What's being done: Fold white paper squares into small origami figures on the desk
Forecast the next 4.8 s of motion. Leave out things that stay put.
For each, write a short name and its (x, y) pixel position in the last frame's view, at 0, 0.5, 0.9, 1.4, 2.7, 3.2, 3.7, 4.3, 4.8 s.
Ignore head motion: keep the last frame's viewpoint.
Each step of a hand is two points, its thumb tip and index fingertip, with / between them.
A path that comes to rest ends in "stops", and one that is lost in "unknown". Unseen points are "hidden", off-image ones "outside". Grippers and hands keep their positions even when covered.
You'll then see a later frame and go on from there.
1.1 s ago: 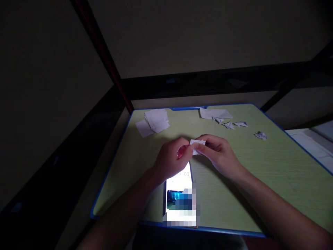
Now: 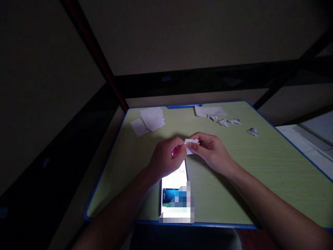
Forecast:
right hand: (185, 147)/(187, 146) (186, 147)/(187, 147) (186, 147)/(187, 146) (186, 146)/(187, 146) (186, 146)/(188, 147) (186, 146)/(188, 147) (187, 146)/(188, 147) (186, 146)/(188, 150) (186, 151)/(190, 153)

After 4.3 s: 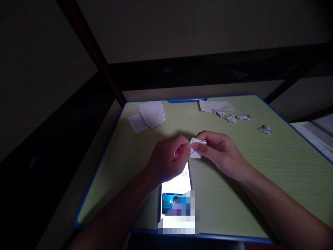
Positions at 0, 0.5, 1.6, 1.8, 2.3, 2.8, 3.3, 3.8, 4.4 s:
right hand: (191, 146)/(192, 149) (189, 151)/(194, 154) (188, 152)/(197, 155) (190, 149)/(194, 153) (191, 145)/(194, 150) (191, 144)/(193, 148) (192, 143)/(193, 147) (192, 145)/(195, 149) (196, 141)/(199, 147)

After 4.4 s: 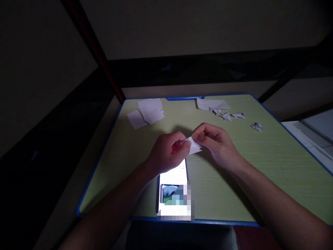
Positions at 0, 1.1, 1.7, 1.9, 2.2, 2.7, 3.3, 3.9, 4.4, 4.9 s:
small folded white paper: (193, 145) (188, 137) (185, 138) (188, 140) (188, 139) (187, 136) (183, 134) (186, 136) (185, 134) (188, 136)
left hand: (189, 145)/(182, 152) (185, 139)/(181, 148) (182, 137)/(181, 144) (185, 140)/(182, 146) (185, 140)/(184, 145) (182, 135)/(181, 142) (179, 133)/(177, 140) (182, 135)/(180, 143) (182, 133)/(180, 140) (184, 137)/(183, 140)
right hand: (192, 136)/(195, 141) (186, 141)/(189, 144) (188, 136)/(189, 140) (188, 137)/(189, 142) (188, 136)/(191, 140) (190, 136)/(190, 140) (191, 136)/(188, 138) (188, 135)/(190, 140) (188, 136)/(190, 138) (191, 131)/(191, 128)

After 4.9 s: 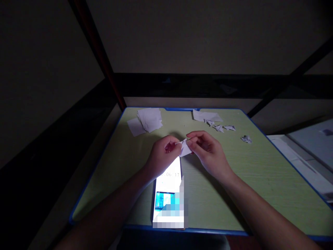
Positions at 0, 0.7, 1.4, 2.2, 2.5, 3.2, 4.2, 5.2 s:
right hand: (187, 142)/(187, 138) (183, 148)/(185, 138) (184, 148)/(189, 143) (187, 144)/(189, 138) (187, 145)/(190, 142) (185, 149)/(182, 144) (185, 151)/(185, 151) (183, 152)/(188, 147)

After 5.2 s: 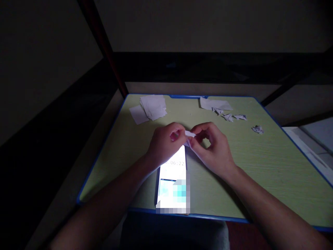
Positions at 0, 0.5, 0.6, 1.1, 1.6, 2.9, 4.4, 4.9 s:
small folded white paper: (188, 138) (180, 129) (180, 129) (181, 129) (186, 136) (189, 139) stops
left hand: (182, 133)/(184, 136) (174, 126)/(176, 128) (173, 125)/(175, 127) (173, 125)/(175, 127) (179, 132)/(180, 134) (185, 137)/(186, 138) stops
right hand: (189, 140)/(194, 135) (180, 159)/(188, 123) (178, 163)/(188, 121) (180, 166)/(177, 138) (193, 138)/(192, 128) (189, 140)/(190, 138) (193, 135)/(190, 138) (190, 138)/(192, 137)

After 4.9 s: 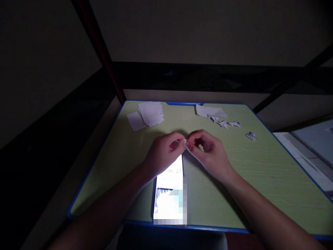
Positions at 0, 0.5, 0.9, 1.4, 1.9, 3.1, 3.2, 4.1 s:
right hand: (187, 145)/(188, 144) (186, 146)/(188, 141) (184, 145)/(188, 141) (185, 142)/(187, 146) (182, 146)/(185, 146) stops

